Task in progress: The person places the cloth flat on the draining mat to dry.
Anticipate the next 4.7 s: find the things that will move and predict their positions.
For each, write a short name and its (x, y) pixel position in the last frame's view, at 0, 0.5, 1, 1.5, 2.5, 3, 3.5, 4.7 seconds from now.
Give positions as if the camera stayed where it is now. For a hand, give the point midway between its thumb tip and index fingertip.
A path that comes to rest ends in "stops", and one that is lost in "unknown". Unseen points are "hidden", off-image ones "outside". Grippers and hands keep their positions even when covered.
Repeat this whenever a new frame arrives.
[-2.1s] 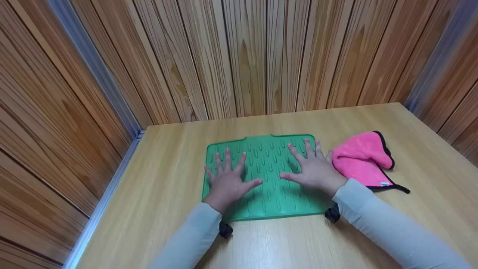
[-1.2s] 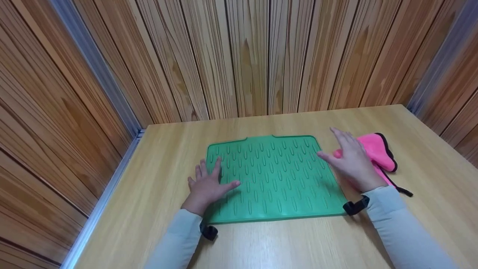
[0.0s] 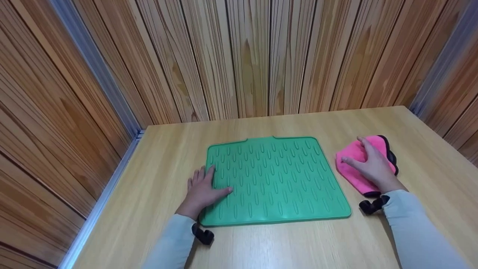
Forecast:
pink cloth with black trim: (365, 164) (365, 163) (366, 163) (366, 163) (361, 166) (358, 164) (353, 162) (340, 158)
right hand: (354, 146) (351, 154) (353, 157) (354, 156) (355, 155) (354, 151) (351, 148) (337, 142)

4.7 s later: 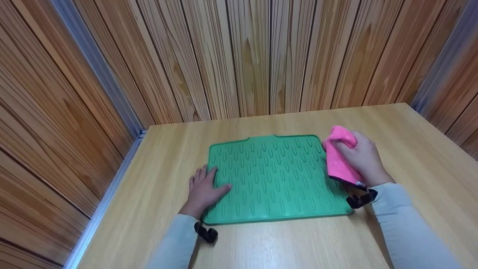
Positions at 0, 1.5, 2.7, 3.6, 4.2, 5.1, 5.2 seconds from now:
pink cloth with black trim: (341, 155) (314, 154) (291, 157) (279, 165) (278, 169) (275, 172) (276, 172)
right hand: (338, 139) (311, 137) (287, 141) (276, 146) (277, 154) (277, 162) (277, 161)

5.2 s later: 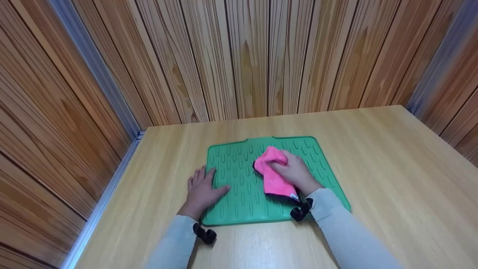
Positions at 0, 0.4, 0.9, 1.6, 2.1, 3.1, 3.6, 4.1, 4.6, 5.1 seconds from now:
left hand: (225, 177) (225, 177) (228, 176) (249, 171) (254, 169) (243, 169) (230, 165) (238, 171) (236, 170) (220, 163)
right hand: (275, 162) (272, 157) (279, 153) (290, 158) (287, 172) (297, 165) (306, 158) (299, 163) (296, 166) (314, 157)

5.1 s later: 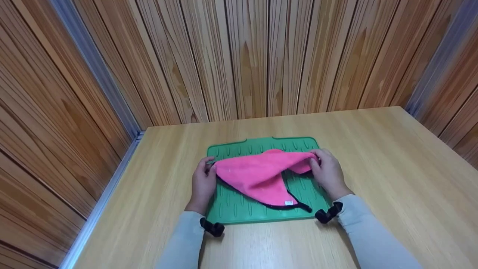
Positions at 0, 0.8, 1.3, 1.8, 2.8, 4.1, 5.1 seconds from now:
left hand: (219, 163) (232, 169) (230, 170) (217, 166) (232, 175) (233, 176) (231, 172)
right hand: (313, 157) (306, 164) (308, 157) (324, 151) (310, 156) (309, 160) (316, 155)

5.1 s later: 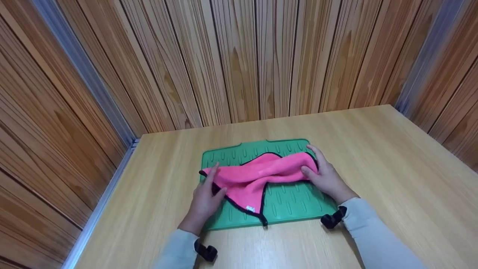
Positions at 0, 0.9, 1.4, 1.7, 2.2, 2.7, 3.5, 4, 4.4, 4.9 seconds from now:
pink cloth with black trim: (257, 178) (258, 178) (258, 179) (258, 179) (260, 179) (261, 181) (262, 186) stops
left hand: (225, 176) (215, 174) (236, 185) (232, 182) (231, 182) (231, 188) (226, 193) (226, 195) (223, 183) (219, 181)
right hand: (308, 156) (309, 159) (305, 164) (308, 161) (305, 167) (309, 167) (308, 182) (307, 184) (301, 173) (303, 166)

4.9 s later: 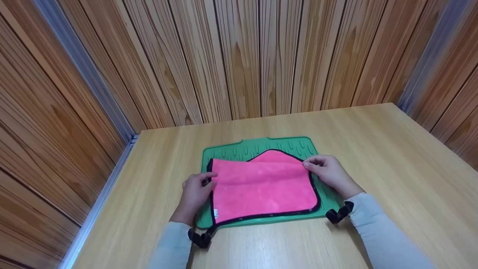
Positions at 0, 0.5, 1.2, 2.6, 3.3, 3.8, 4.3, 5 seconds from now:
pink cloth with black trim: (263, 186) (263, 186) (262, 185) (263, 181) (262, 180) stops
left hand: (220, 178) (220, 171) (220, 162) (221, 154) (220, 151) (222, 153) (225, 157) (227, 188)
right hand: (305, 165) (302, 161) (284, 156) (288, 142) (285, 144) (291, 140) (290, 143) (304, 181)

